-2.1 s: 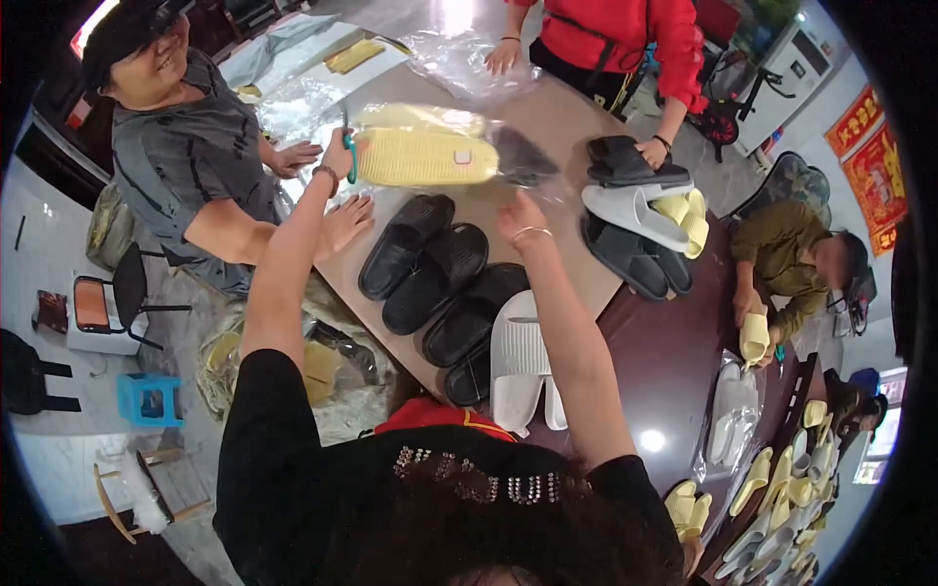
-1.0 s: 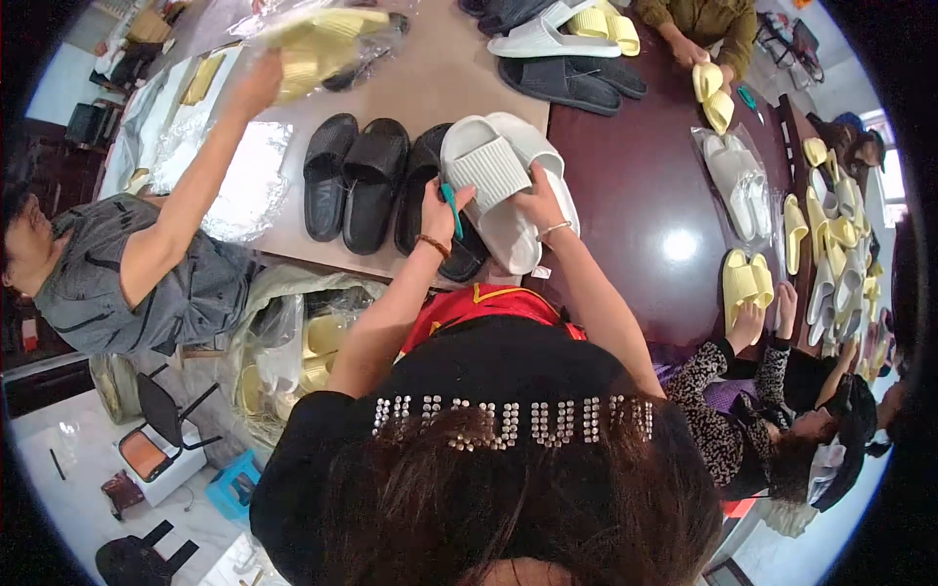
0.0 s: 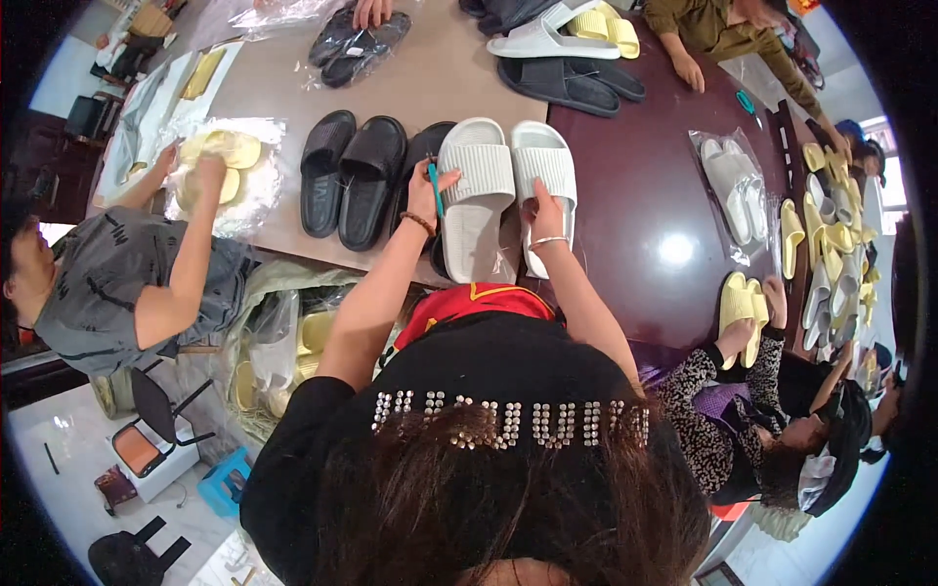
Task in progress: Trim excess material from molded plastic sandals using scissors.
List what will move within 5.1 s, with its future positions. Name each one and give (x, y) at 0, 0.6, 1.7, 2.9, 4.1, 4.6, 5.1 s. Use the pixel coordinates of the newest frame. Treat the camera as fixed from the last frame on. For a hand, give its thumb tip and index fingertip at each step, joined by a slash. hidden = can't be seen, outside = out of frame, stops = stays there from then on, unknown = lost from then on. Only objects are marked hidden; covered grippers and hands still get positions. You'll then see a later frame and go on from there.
teal-handled scissors: (435, 186) (452, 224) (525, 237) (512, 198) (528, 177) (417, 234) (519, 165)
white ribbed sandal: (476, 198) (497, 186) (497, 186) (497, 186) (639, 237) (671, 229) (688, 238)
white ribbed sandal: (545, 188) (551, 187) (573, 169) (660, 271) (676, 214) (707, 235) (718, 250)
black ribbed sandal: (421, 161) (421, 161) (421, 161) (421, 161) (421, 161) (421, 161) (550, 176)
black ribbed sandal: (438, 258) (438, 258) (438, 258) (438, 258) (438, 258) (438, 258) (565, 219)
left hand: (458, 173)/(443, 161) (474, 220)/(467, 192) (538, 221)/(542, 229) (525, 204)/(520, 184) (546, 181)/(554, 167) (413, 239)/(422, 221) (529, 169)/(520, 137)
right hand: (540, 179)/(535, 189) (538, 179)/(535, 189) (567, 163)/(558, 164) (653, 255)/(662, 258) (620, 262)/(632, 242) (689, 243)/(700, 241) (555, 222)/(544, 226)

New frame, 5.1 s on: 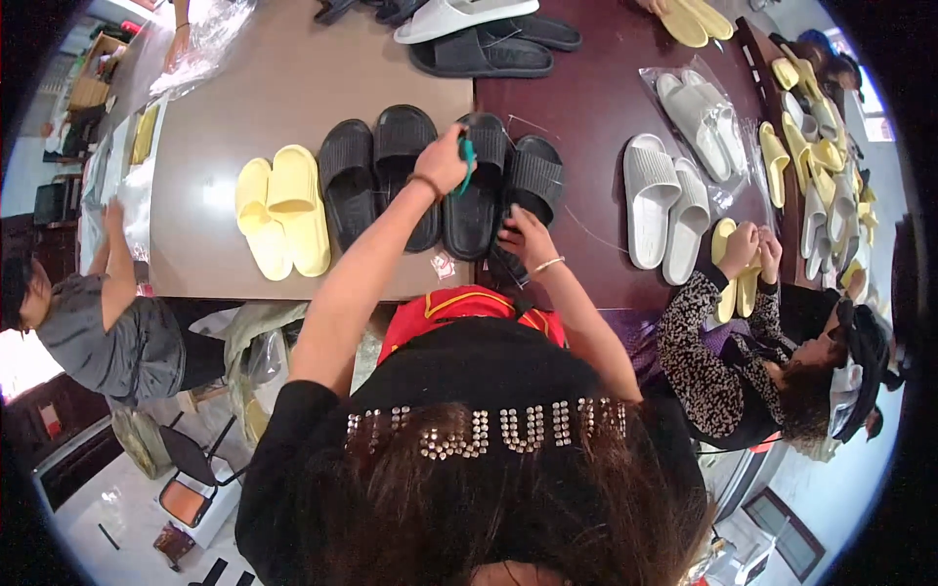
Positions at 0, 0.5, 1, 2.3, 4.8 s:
teal-handled scissors: (466, 158) (482, 148) (467, 123) (452, 191) (362, 250)
black ribbed sandal: (475, 188) (479, 211) (447, 186) (479, 208) (732, 143)
black ribbed sandal: (528, 202) (614, 133) (632, 141) (531, 202) (753, 160)
left hand: (476, 160)/(462, 127) (486, 167)/(486, 132) (470, 150)/(470, 105) (461, 196)/(435, 169) (376, 236)/(371, 225)
right hand: (517, 207)/(509, 211) (609, 139)/(610, 145) (630, 153)/(636, 135) (498, 208)/(526, 197) (603, 108)/(595, 99)

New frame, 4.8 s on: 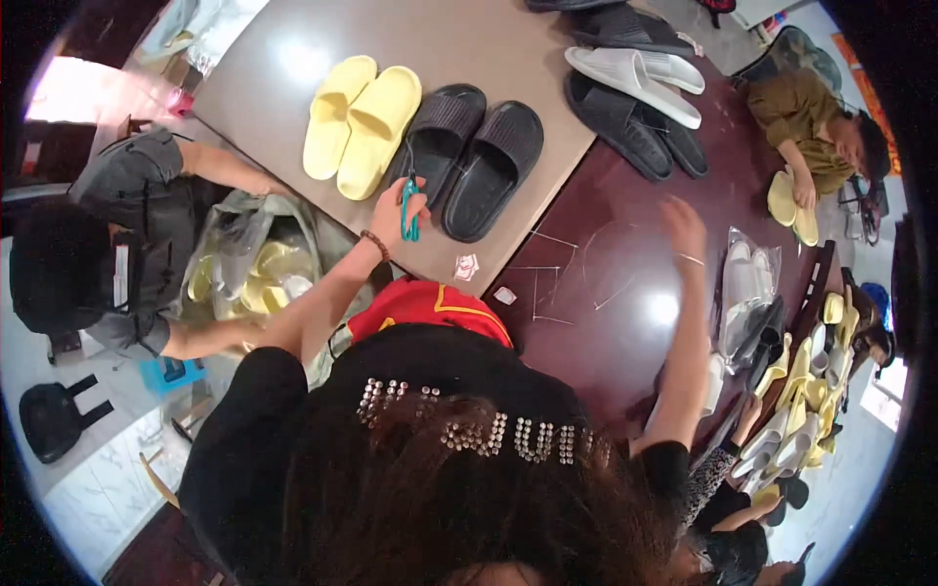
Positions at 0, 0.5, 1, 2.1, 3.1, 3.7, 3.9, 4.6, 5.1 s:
teal-handled scissors: (409, 202) (395, 223) (416, 199) (465, 231) (442, 139) (488, 181) (517, 203) (436, 158) (489, 179)
black ribbed sandal: (435, 148) (427, 141) (467, 172) (497, 190) (494, 193) (499, 186) (500, 192) (546, 170) (550, 272)
black ribbed sandal: (492, 170) (485, 157) (544, 248) (561, 229) (552, 240) (552, 234) (557, 224) (596, 153) (616, 242)
left hand: (429, 199)/(430, 187) (408, 207)/(409, 197) (430, 198)/(430, 185) (472, 240)/(478, 215) (456, 151)/(461, 132) (498, 193)/(501, 166) (524, 217)/(532, 183) (453, 163)/(454, 139) (486, 187)/(501, 165)
right hand: (678, 229)/(676, 218) (471, 140)/(504, 117) (579, 249)/(586, 217) (549, 248)/(553, 246) (388, 281)/(390, 274) (539, 225)/(542, 224) (531, 218)/(548, 204) (569, 193)/(572, 181) (569, 265)/(581, 247)

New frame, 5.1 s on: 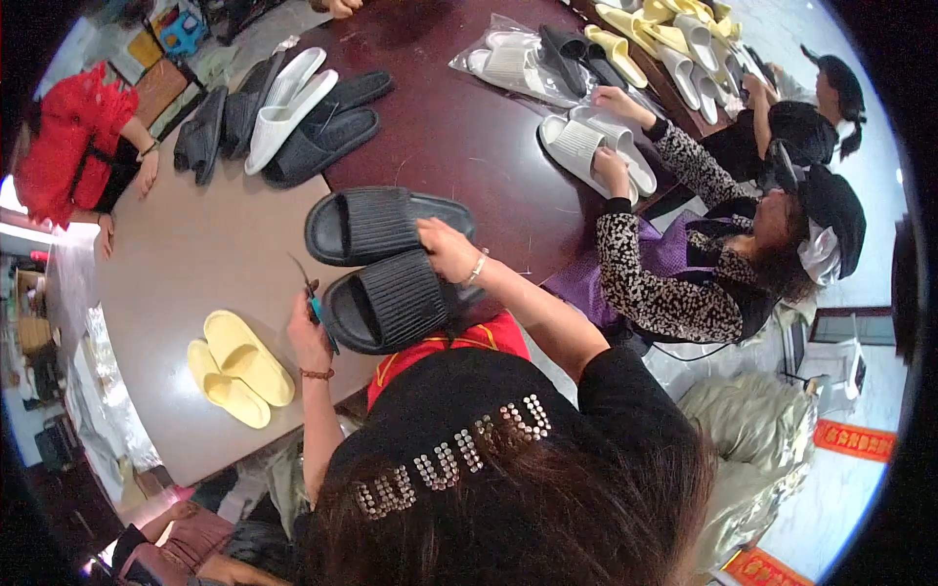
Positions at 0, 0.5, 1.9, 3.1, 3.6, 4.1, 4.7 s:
teal-handled scissors: (315, 303) (330, 326) (317, 323) (360, 327) (386, 315) (310, 314) (310, 347)
black ribbed sandal: (396, 300) (499, 203) stops
black ribbed sandal: (387, 226) (537, 166) (551, 183) stops
yellow ribbed sandal: (226, 384) (226, 384) (278, 331) (376, 276) (359, 272) (396, 292) (387, 300)
yellow ribbed sandal: (248, 357) (248, 357) (332, 305) (413, 219) (431, 217) (428, 234) (414, 248)
left hand: (321, 309)/(306, 288) (347, 326)/(332, 308) (312, 324)/(304, 313) (372, 325)/(344, 317) (382, 299)/(407, 280) (297, 296)/(302, 281) (309, 331)/(301, 323)
right hand: (418, 256)/(405, 238) (524, 188)/(534, 185) (541, 204)/(540, 189) (394, 251)/(395, 234) (414, 275)/(406, 241) (420, 273)/(413, 251) (424, 315)/(426, 308)

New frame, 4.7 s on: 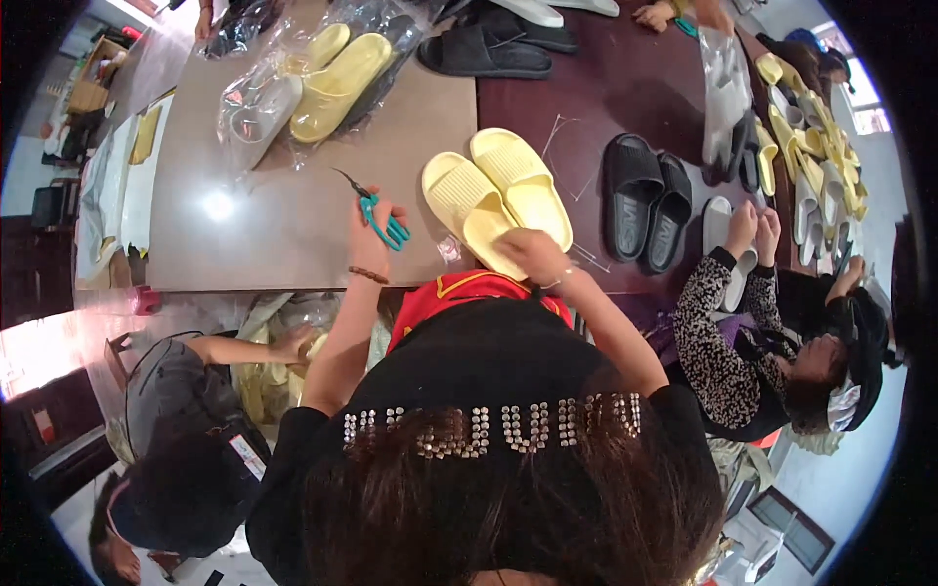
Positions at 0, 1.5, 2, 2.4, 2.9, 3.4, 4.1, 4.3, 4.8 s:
teal-handled scissors: (374, 214) (426, 176) (363, 215) (332, 265) (412, 250) (473, 235) (471, 213) (477, 206) (470, 181)
black ribbed sandal: (630, 195) (630, 195) (630, 195) (630, 195) (630, 195) (630, 195) (618, 185) (628, 152) (542, 224)
black ribbed sandal: (668, 211) (668, 211) (668, 211) (668, 211) (668, 211) (668, 211) (660, 194) (670, 156) (570, 166)
yellow ribbed sandal: (475, 214) (495, 214) (446, 227) (427, 243) (466, 195) (544, 187) (552, 204) stops
yellow ribbed sandal: (522, 188) (553, 173) (524, 197) (548, 178) (538, 146) (622, 148) (597, 134) stops
left hand: (385, 198)/(378, 188) (449, 173)/(435, 154) (384, 213)/(382, 196) (347, 260)/(348, 245) (429, 233)/(421, 212) (497, 229)/(489, 217) (491, 216)/(484, 197) (498, 206)/(492, 181) (479, 197)/(474, 172)
right hand: (497, 248)/(498, 245) (533, 215)/(537, 201) (543, 222)/(558, 196) (551, 200)/(555, 189) (506, 205)/(520, 177) (576, 199)/(585, 185) (636, 185)/(648, 193) (652, 159)/(661, 169) (553, 206)/(568, 202)

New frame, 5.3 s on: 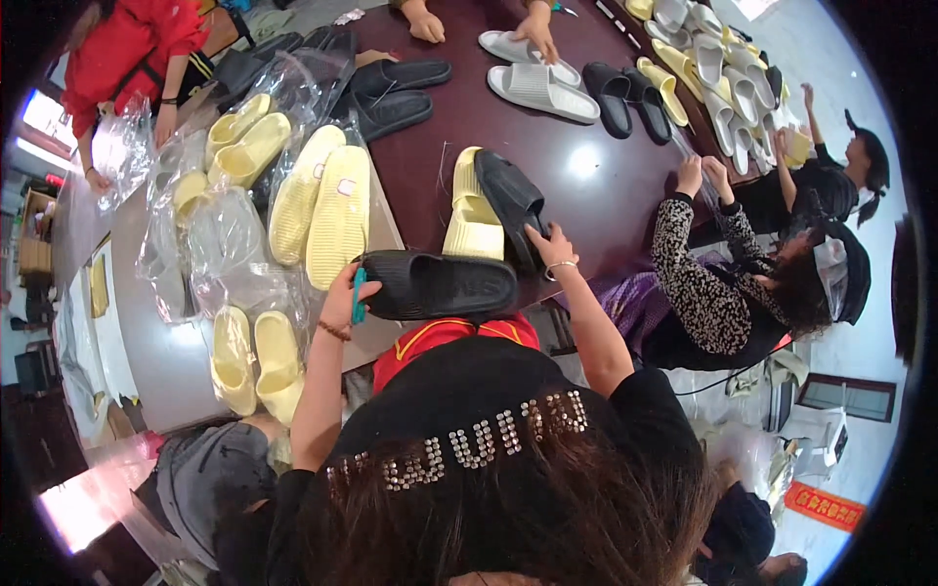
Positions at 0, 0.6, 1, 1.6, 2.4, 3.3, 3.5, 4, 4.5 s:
teal-handled scissors: (359, 290) (392, 299) (474, 272) (427, 268) (517, 191) (369, 346) (324, 355) (332, 310) (295, 281)
black ribbed sandal: (435, 284) (446, 255) (499, 243) (488, 249) (575, 148) (642, 206) (642, 206) hidden hidden
black ribbed sandal: (513, 207) (507, 177) (538, 187) (534, 213) (591, 206) (607, 150) (607, 150) hidden hidden
yellow ribbed sandal: (473, 234) (473, 234) (473, 234) (434, 217) (536, 180) (609, 217) stops
yellow ribbed sandal: (467, 173) (467, 173) (467, 173) (422, 162) (509, 117) (568, 158) stops
pair of yellow sandals in clear plastic bag: (322, 205) (322, 205) (322, 205) (322, 205) (322, 205) (336, 235) (332, 245) (350, 226) (285, 225)
left hand: (380, 285)/(372, 265) (404, 286)/(400, 275) (483, 259)/(474, 237) (424, 267)/(418, 246) (522, 198)/(509, 170) (384, 350)/(357, 334) (334, 349)/(308, 344) (344, 311)/(316, 299) (306, 287)/(284, 275)
right hand: (531, 232)/(551, 225) (502, 251)/(522, 212) (546, 235)/(546, 215) (540, 252)/(529, 251) (608, 190)/(613, 180) (382, 234)/(392, 215) (395, 242)/(398, 224) (398, 232)/(409, 205) (327, 239)/(329, 235)

